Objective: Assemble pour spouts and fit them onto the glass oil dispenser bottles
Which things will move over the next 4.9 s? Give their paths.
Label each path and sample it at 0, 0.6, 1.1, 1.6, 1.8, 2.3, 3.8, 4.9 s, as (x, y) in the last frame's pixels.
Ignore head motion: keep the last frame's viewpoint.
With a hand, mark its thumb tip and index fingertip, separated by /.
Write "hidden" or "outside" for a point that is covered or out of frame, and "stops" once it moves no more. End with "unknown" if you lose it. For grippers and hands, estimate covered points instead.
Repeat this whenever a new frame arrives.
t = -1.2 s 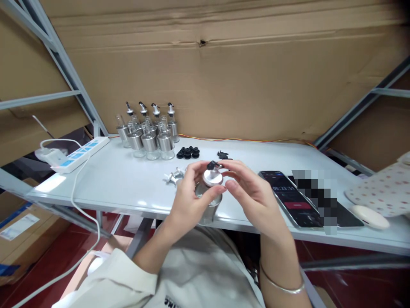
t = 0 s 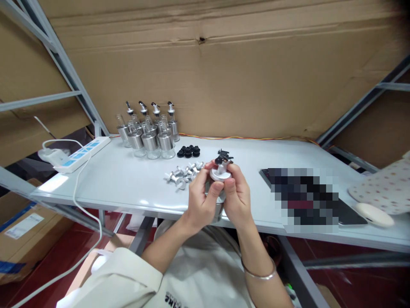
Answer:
glass oil bottle with steel sleeve: (217, 200) (218, 201) (219, 197) (187, 183) (128, 148) hidden (120, 139) (120, 139)
silver and black pour spout: (220, 169) (220, 166) (223, 158) (248, 173) (239, 177) (228, 178) (219, 181) (208, 189)
left hand: (220, 182)/(219, 168) (220, 181)/(222, 170) (221, 182)/(224, 170) (174, 166)/(184, 149) (98, 118)/(107, 119) unknown
right hand: (226, 178)/(213, 169) (230, 169)/(213, 164) (239, 156)/(211, 160) (261, 174)/(241, 169) (248, 177)/(234, 174) (234, 176)/(222, 175) (215, 185)/(220, 185) (211, 191)/(210, 179)

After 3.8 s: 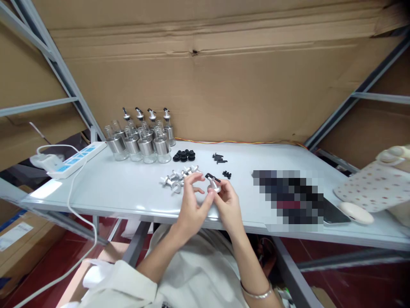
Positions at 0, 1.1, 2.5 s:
silver and black pour spout: (213, 184) (203, 192) (200, 190)
left hand: (206, 189)/(200, 175) (203, 193)/(206, 190) (205, 195)/(197, 171)
right hand: (209, 188)/(214, 187) (206, 194)/(204, 183) (197, 188)/(195, 188)

